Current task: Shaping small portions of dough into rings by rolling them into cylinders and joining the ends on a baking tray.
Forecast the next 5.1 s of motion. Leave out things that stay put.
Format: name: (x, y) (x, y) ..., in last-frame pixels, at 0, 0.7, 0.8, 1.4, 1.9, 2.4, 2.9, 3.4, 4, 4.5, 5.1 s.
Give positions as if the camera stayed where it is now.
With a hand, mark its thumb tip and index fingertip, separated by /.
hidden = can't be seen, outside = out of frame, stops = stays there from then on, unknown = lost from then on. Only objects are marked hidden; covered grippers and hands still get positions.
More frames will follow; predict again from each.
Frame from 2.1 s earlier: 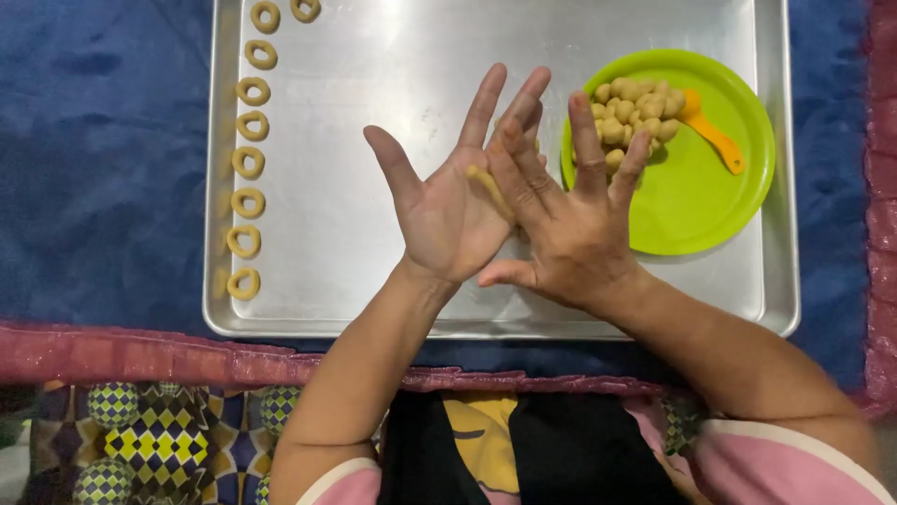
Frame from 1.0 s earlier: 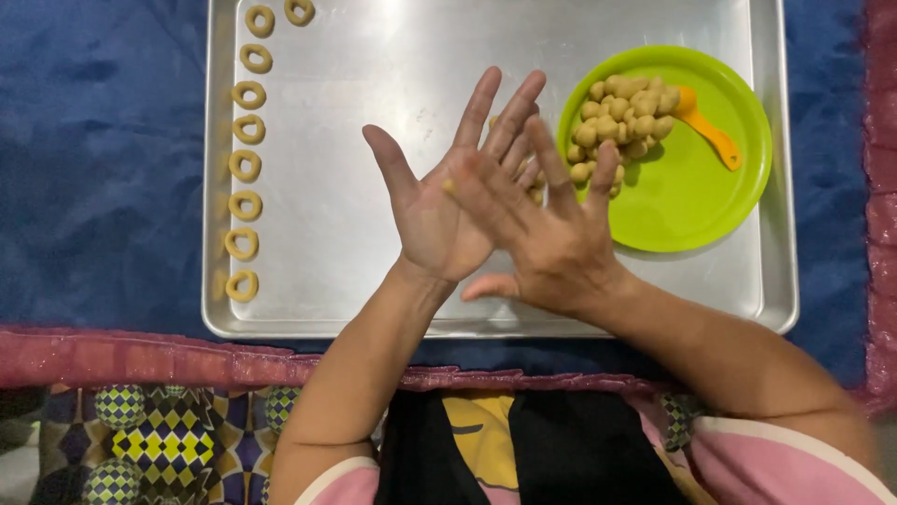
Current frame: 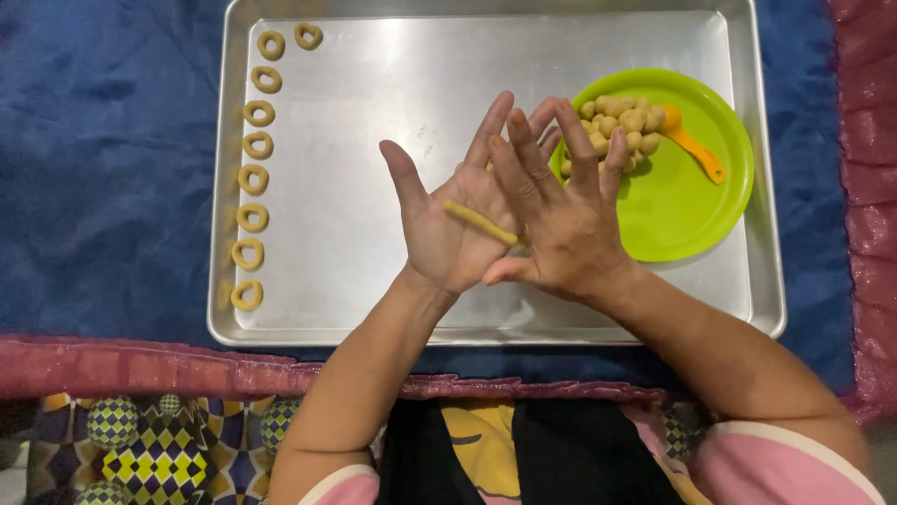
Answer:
small yellow dough piece: (481, 222) (447, 209) (446, 211) (438, 219) (464, 219) (493, 218) (528, 160) (497, 168) (525, 165) (526, 168) (449, 107)
left hand: (382, 147)/(511, 95) (377, 148)/(500, 96) (381, 139)/(501, 95) (379, 142)/(504, 92) (381, 150)/(507, 98) (410, 152)/(524, 98) (522, 166)/(531, 162) (466, 137)/(464, 124) (522, 176)/(517, 158) (520, 173)/(520, 159) (450, 120)/(432, 79)
right hand: (478, 274)/(491, 142) (458, 312)/(445, 201) (456, 353)/(426, 254) (455, 324)/(431, 224) (456, 309)/(442, 197) (482, 251)/(486, 166) (536, 158)/(536, 119) (514, 207)/(516, 168) (536, 160)/(535, 149) (517, 174)/(520, 155) (453, 104)/(448, 80)

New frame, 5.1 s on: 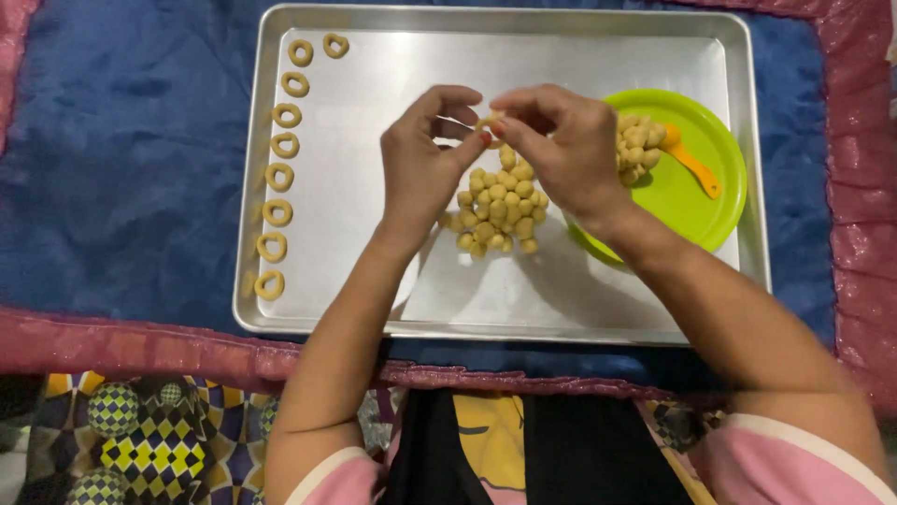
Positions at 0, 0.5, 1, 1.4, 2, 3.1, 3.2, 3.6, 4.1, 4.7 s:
small yellow dough piece: (491, 126) (315, 99) (319, 88) stops
small yellow dough piece: hidden hidden hidden hidden hidden hidden hidden hidden (517, 165) (503, 178)
left hand: (489, 138)/(478, 101) (294, 92)/(292, 80) (285, 64)/(282, 48) (274, 65)/(279, 63) (278, 66)/(285, 61) (300, 77)/(299, 47) (277, 67)/(295, 43) (374, 25)/(387, 5) (382, 113)/(460, 75) (377, 127)/(468, 73)
right hand: (496, 124)/(493, 103) (322, 87)/(325, 94) (333, 84)/(340, 85) (353, 70)/(346, 65) (355, 73)/(341, 53) (360, 88)/(349, 71) (384, 107)/(376, 106) (514, 162)/(488, 167) (518, 177)/(521, 163) (467, 277)/(455, 201)

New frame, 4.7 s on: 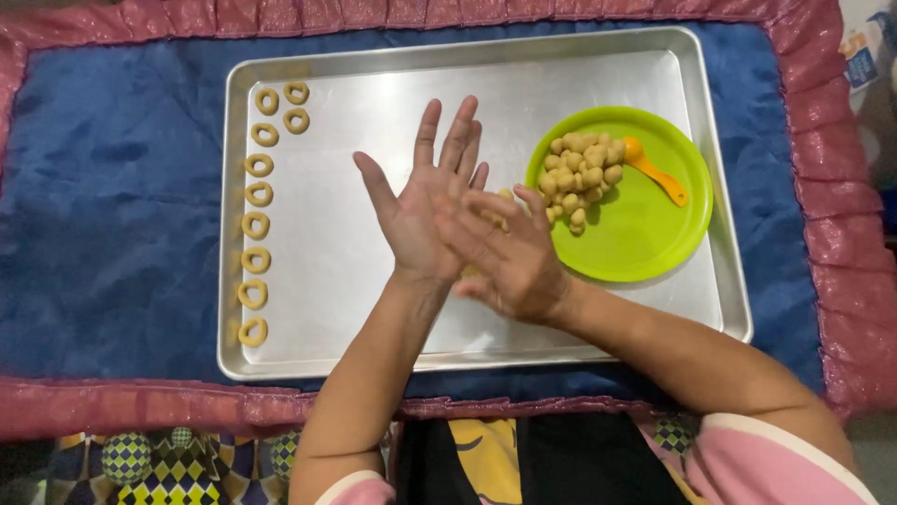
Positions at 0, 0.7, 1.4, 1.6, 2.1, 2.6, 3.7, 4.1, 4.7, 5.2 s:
small yellow dough piece: (482, 193) (461, 214) (451, 221) (448, 224) (440, 229) (439, 238) (442, 204) (429, 209) (429, 225) (428, 227)
left hand: (349, 159)/(436, 97) (357, 181)/(444, 109) (360, 178)/(454, 112) (362, 172)/(456, 109) (360, 166)/(457, 104) (363, 168)/(468, 115) (362, 159)/(468, 107) (363, 156)/(467, 106) (370, 152)/(475, 106) (371, 151)/(473, 107)
right hand: (451, 297)/(433, 223) (448, 289)/(457, 184) (446, 311)/(444, 207) (451, 332)/(437, 230) (448, 332)/(433, 230) (449, 347)/(431, 244) (452, 306)/(437, 192) (444, 304)/(422, 211) (441, 335)/(423, 228) (446, 335)/(425, 232)

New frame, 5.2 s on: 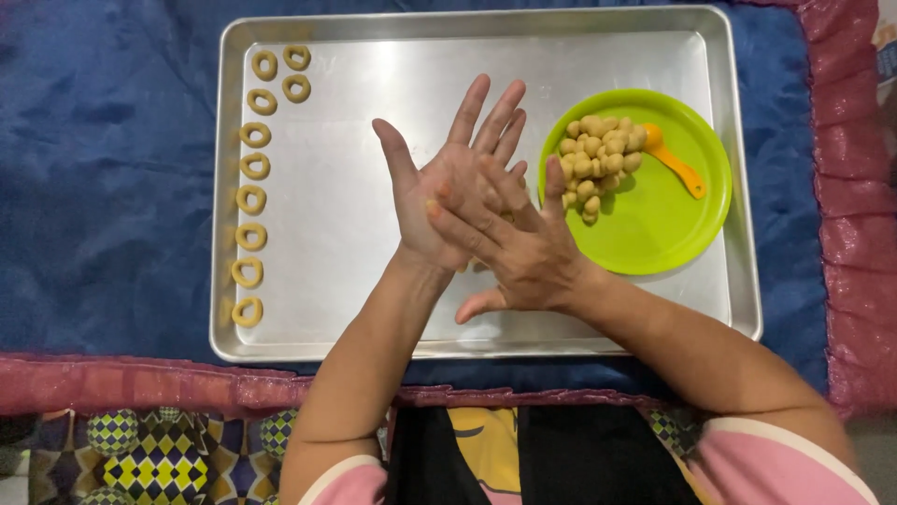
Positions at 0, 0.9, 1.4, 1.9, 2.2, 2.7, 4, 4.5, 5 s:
small yellow dough piece: (432, 206) (484, 185) (514, 172) (475, 150) (475, 160) (507, 169) (283, 125) stops
left hand: (374, 123)/(484, 80) (376, 127)/(503, 83) (502, 144)/(530, 148) (473, 120)/(487, 126) (468, 131)/(459, 111) (491, 157)/(491, 139) (262, 122)/(256, 102) (254, 130)/(248, 115) (240, 81)/(223, 57)
right hand: (447, 319)/(428, 212) (507, 229)/(494, 115) (512, 157)/(515, 139) (480, 195)/(485, 166) (495, 200)/(499, 172) (522, 147)/(524, 137) (296, 115)/(298, 118) (283, 123)/(289, 126) (343, 114)/(337, 113)

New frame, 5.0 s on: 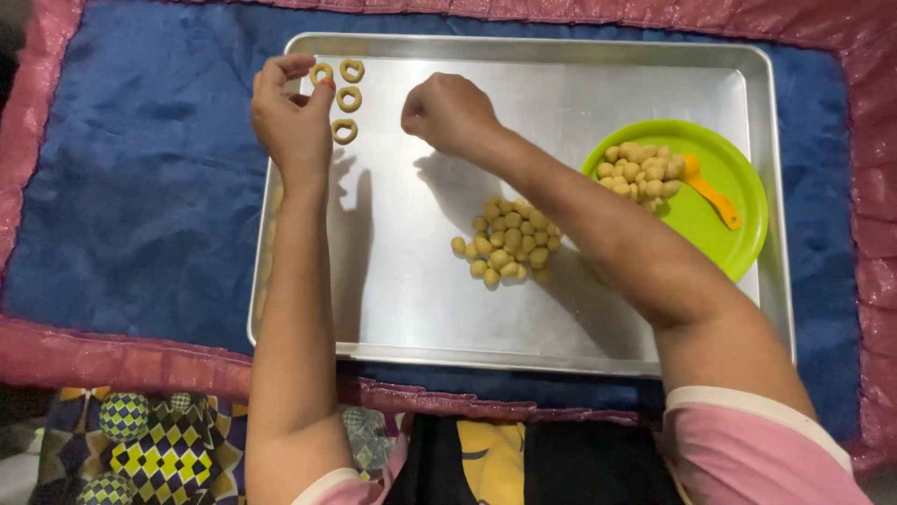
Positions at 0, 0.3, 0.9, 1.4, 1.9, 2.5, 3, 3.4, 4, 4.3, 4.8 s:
small yellow dough piece: hidden hidden (545, 214) (537, 217) (529, 220) (509, 222) (508, 218) (547, 214) (524, 210) (543, 226) (515, 219)
left hand: (324, 87)/(311, 63) (431, 71)/(430, 41) (462, 148)/(562, 95) (439, 166)/(549, 99) (444, 170)/(560, 103) (442, 158)/(547, 104) (445, 156)/(540, 103) (453, 154)/(558, 105) (458, 160)/(572, 111) (464, 161)/(578, 117) (465, 158)/(574, 116)
right hand: (413, 123)/(407, 122) (547, 193)/(531, 187) (535, 253)/(539, 200) (523, 324)/(524, 220) (523, 307)/(529, 208) (504, 322)/(508, 224) (502, 327)/(502, 224) (546, 270)/(554, 165) (508, 311)/(522, 201) (532, 297)/(539, 190) (506, 318)/(518, 209)

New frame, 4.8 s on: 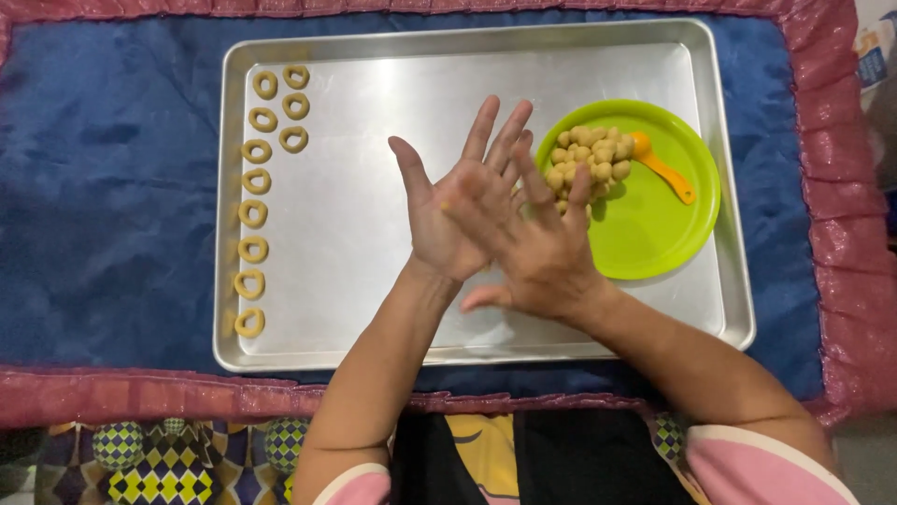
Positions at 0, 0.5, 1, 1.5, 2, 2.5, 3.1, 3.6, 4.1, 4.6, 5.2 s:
small yellow dough piece: (447, 206) (446, 220) (451, 193) (497, 206) (515, 150) (510, 168) (526, 174) (506, 167) (282, 153) (267, 165) (242, 169)
left hand: (390, 149)/(496, 99) (393, 137)/(504, 93) (394, 138)/(505, 92) (441, 142)/(535, 103) (509, 148)/(516, 153) (488, 147)/(484, 134) (523, 171)/(519, 164) (516, 169)/(505, 135) (283, 153)/(251, 119) (256, 157)/(247, 130) (310, 88)/(309, 60)
right hand: (449, 306)/(448, 196) (457, 320)/(439, 225) (455, 302)/(443, 197) (486, 210)/(487, 199) (514, 179)/(522, 151) (530, 172)/(530, 154) (528, 165)/(526, 155) (506, 161)/(511, 148) (303, 142)/(301, 138) (292, 147)/(293, 155) (441, 174)/(433, 171)

